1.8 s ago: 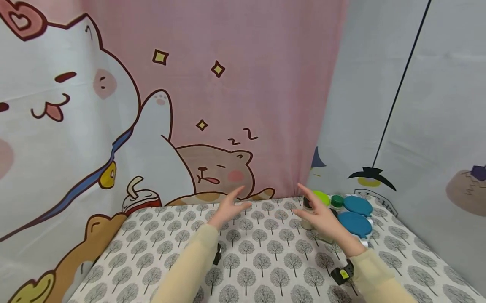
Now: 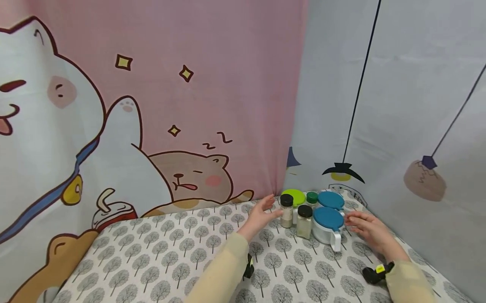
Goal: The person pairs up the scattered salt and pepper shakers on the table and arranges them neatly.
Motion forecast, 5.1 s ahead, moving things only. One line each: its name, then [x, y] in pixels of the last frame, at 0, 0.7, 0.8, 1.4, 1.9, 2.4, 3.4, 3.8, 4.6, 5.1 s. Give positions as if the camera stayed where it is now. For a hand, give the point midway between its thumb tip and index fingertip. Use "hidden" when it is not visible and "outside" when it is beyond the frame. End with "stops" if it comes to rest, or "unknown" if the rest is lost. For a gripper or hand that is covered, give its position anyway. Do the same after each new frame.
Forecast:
white seasoning pot with blue lid: [328, 226] [328, 226] [328, 226] [328, 226] [326, 225] [326, 225] [329, 223] [334, 216] [334, 211] [332, 207]
left hand: [283, 202] [289, 207] [291, 207] [292, 207] [292, 207] [294, 209] [294, 208] [294, 205] [293, 203] [290, 202]
right hand: [353, 218] [346, 222] [345, 222] [340, 221] [335, 220] [335, 220] [336, 217] [342, 210] [341, 204] [338, 198]

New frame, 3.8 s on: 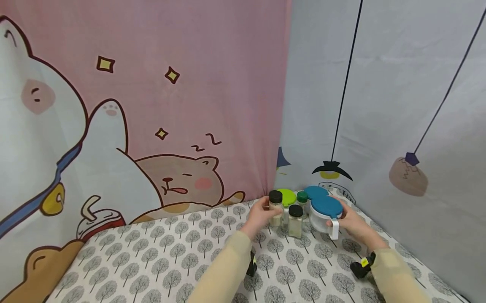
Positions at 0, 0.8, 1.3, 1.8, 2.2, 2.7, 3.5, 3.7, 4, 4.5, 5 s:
round glass shaker with black cap: [275, 208] [275, 207] [272, 206] [271, 205] [267, 203] [263, 202] [257, 201] [255, 203] [252, 203] [251, 202] [243, 201]
white seasoning pot with blue lid: [325, 215] [324, 210] [322, 206] [320, 202] [319, 198] [312, 194] [295, 193] [294, 193] [293, 190] [287, 189] [275, 191]
left hand: [285, 205] [284, 204] [282, 202] [280, 201] [275, 194] [271, 192] [265, 192] [263, 193] [260, 193] [258, 193] [250, 192]
right hand: [333, 208] [331, 202] [328, 197] [326, 192] [326, 189] [318, 183] [302, 184] [299, 184] [299, 180] [293, 180] [282, 182]

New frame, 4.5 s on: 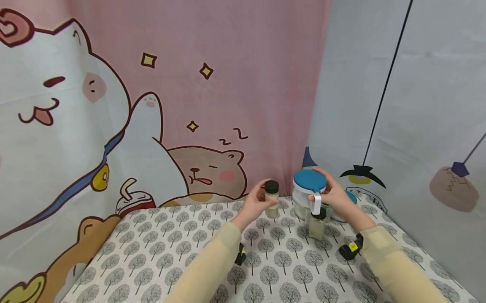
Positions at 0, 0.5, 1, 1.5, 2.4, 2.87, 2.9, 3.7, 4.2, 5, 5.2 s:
round glass shaker with black cap: [271, 199] [263, 196] [254, 197] [246, 198] [230, 197] [227, 198] [226, 198] [216, 200] [211, 200] [204, 201] [201, 202]
white seasoning pot with blue lid: [309, 189] [297, 190] [287, 193] [279, 195] [260, 198] [254, 199] [253, 199] [243, 199] [239, 200] [231, 200] [229, 199]
left hand: [279, 190] [272, 188] [260, 188] [252, 190] [237, 188] [233, 190] [233, 190] [222, 191] [217, 191] [210, 191] [207, 193]
right hand: [316, 180] [305, 181] [294, 185] [286, 189] [266, 192] [260, 193] [259, 193] [249, 193] [244, 194] [237, 194] [236, 193]

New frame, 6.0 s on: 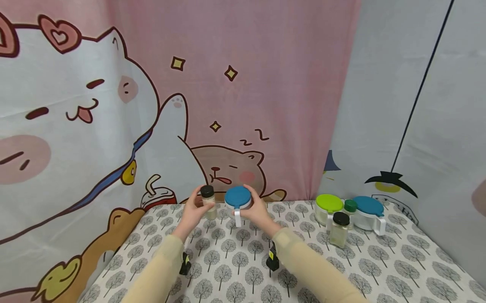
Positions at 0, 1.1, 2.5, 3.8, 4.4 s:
round glass shaker with black cap: [208, 202] [195, 205] [180, 210] [172, 214] [172, 216]
white seasoning pot with blue lid: [238, 203] [223, 206] [204, 214] [197, 221] [196, 223]
left hand: [214, 193] [201, 197] [185, 201] [178, 205] [178, 208]
right hand: [243, 198] [228, 201] [209, 208] [203, 215] [203, 218]

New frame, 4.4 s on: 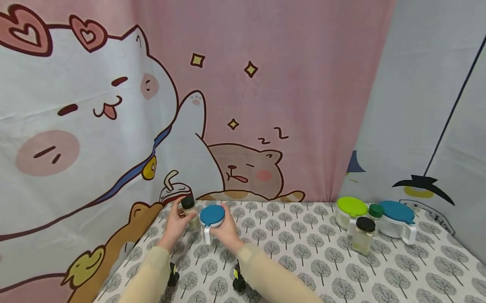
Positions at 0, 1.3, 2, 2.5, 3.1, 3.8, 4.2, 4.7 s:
left hand: [195, 204] [197, 209] [197, 210] [196, 209] [197, 195] [240, 181] [280, 193] [340, 215]
right hand: [219, 216] [218, 219] [219, 219] [222, 220] [239, 207] [280, 195] [317, 188] [388, 184]

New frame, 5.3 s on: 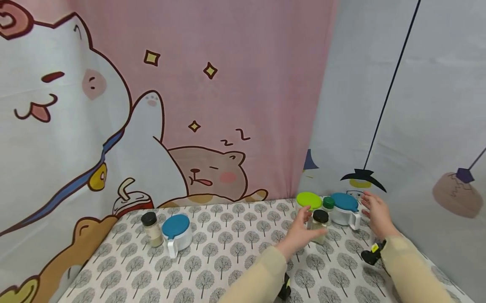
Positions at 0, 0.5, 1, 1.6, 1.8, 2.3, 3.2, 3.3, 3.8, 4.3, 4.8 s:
white seasoning pot with blue lid: [344, 210] [344, 210] [344, 210] [342, 209] [342, 209] [341, 209] [347, 209] [348, 209] [353, 207] [354, 204] [356, 201]
left hand: [323, 217] [326, 219] [328, 219] [327, 223] [327, 225] [328, 227] [327, 224] stops
right hand: [372, 193] [362, 207] [358, 210] [351, 205] [351, 205] [348, 205] [352, 204] [353, 203] [359, 200] [360, 197] [361, 194]

